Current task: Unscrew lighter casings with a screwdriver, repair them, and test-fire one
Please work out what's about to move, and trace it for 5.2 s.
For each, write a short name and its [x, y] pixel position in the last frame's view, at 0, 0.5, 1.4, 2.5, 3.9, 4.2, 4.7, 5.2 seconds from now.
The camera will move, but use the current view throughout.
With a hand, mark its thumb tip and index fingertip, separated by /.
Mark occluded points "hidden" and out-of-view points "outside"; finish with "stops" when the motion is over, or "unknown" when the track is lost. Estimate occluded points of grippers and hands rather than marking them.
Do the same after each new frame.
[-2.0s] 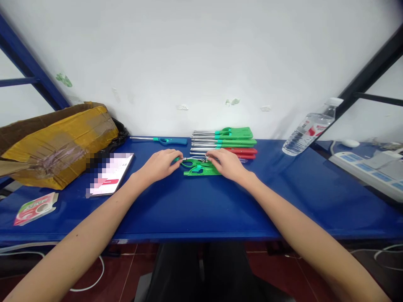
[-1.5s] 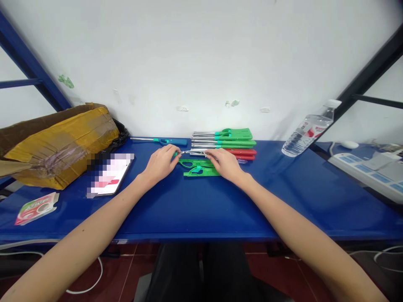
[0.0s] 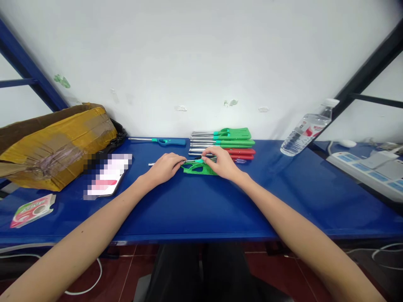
green lighter casing half: [203, 171] [203, 171] [212, 153] [206, 161] stops
green lighter casing half: [200, 165] [200, 165] [196, 168] [200, 172] stops
small teal lighter trigger: [199, 162] [200, 163] [200, 163] [200, 163] [200, 163] [196, 173] [198, 164] [200, 158]
left hand: [183, 163]/[188, 162] [182, 161]/[186, 160] [185, 169]/[188, 166] [194, 179]/[192, 168] [189, 175]/[192, 170] [191, 178]/[193, 172] [194, 178]/[195, 169] [186, 166]/[187, 164]
right hand: [204, 158]/[202, 158] [203, 169]/[202, 164] [209, 158]/[210, 151] [210, 173]/[210, 169] [208, 162]/[206, 157] [202, 172]/[201, 171] [204, 164]/[202, 165] [211, 159]/[209, 160]

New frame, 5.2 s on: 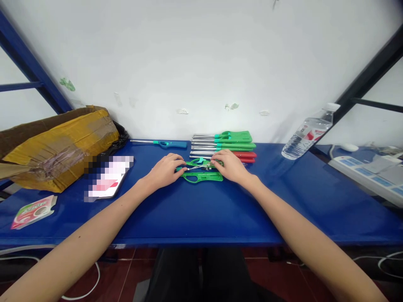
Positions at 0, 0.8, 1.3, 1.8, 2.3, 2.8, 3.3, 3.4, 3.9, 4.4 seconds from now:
right hand: [211, 162]/[210, 163] [209, 164]/[209, 161] [212, 166]/[207, 163] [211, 165]/[206, 165] [210, 171]/[208, 168] [211, 171]/[208, 168] [212, 171]/[210, 168] [211, 172]/[209, 169] [212, 169]/[206, 170] [210, 172]/[206, 174]

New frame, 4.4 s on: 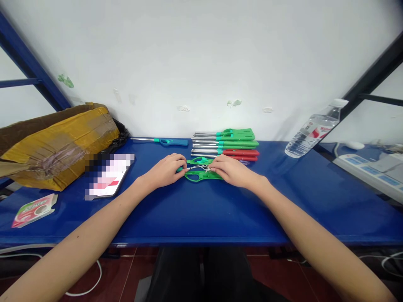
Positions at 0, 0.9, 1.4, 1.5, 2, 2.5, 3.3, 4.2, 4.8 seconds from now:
left hand: [188, 170]/[186, 171] [189, 171]/[189, 169] [200, 186]/[200, 171] [200, 185]/[201, 172] [200, 185]/[201, 173] [200, 185]/[200, 173] [198, 183]/[208, 175] [199, 177]/[207, 172] [202, 181]/[208, 172]
right hand: [212, 170]/[208, 173] [210, 174]/[205, 172] [213, 172]/[206, 167] [212, 170]/[207, 166] [211, 172]/[207, 172] [212, 173]/[206, 173] [211, 174]/[205, 173] [220, 172]/[220, 171] [222, 170]/[221, 172]

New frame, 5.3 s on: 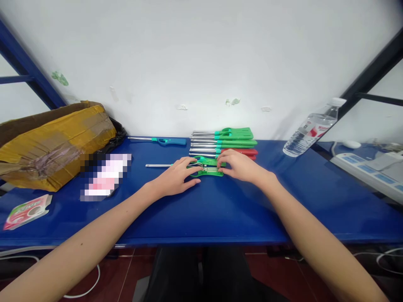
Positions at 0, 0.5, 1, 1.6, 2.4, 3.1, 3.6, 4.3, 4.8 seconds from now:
left hand: [199, 181]/[205, 171] [198, 180]/[203, 170] [196, 177]/[202, 165] [196, 179]/[202, 165] [196, 179]/[201, 165] [195, 178]/[200, 165] [195, 179]/[200, 166] [195, 177]/[199, 164] [189, 171]/[191, 163]
right hand: [219, 170]/[219, 171] [218, 169]/[218, 171] [212, 171]/[209, 172] [211, 171]/[209, 173] [210, 171]/[210, 171] [210, 169]/[211, 172] [209, 169]/[211, 172] [209, 169]/[210, 171] [212, 168]/[211, 169]

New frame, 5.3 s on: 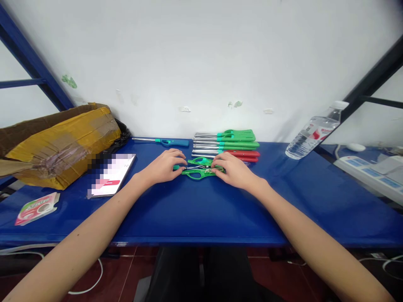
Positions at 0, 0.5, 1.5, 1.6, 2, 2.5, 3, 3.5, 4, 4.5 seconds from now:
left hand: [184, 168]/[187, 168] [193, 170]/[194, 171] [192, 167]/[193, 170] [192, 169]/[192, 171] [193, 171]/[193, 172] [193, 174]/[195, 173] [195, 173]/[195, 174] [195, 175]/[197, 176] [197, 177]/[198, 174] [198, 178]/[198, 176]
right hand: [212, 170]/[211, 170] [209, 172]/[206, 174] [210, 172]/[207, 173] [210, 172]/[207, 174] [209, 173]/[206, 174] [207, 177]/[204, 174] stops

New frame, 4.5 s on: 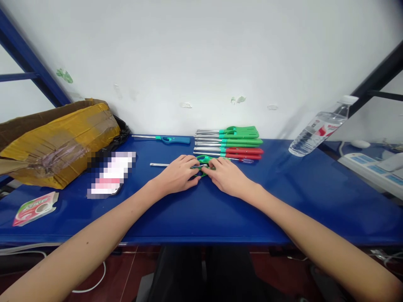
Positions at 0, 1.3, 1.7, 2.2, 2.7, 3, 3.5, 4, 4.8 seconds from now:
left hand: [201, 176]/[200, 174] [194, 174]/[195, 172] [193, 173]/[193, 171] [183, 167]/[189, 162] [181, 165]/[185, 165] [181, 168]/[182, 167] [183, 171]/[182, 170] [182, 168]/[184, 168] [184, 171]/[185, 171]

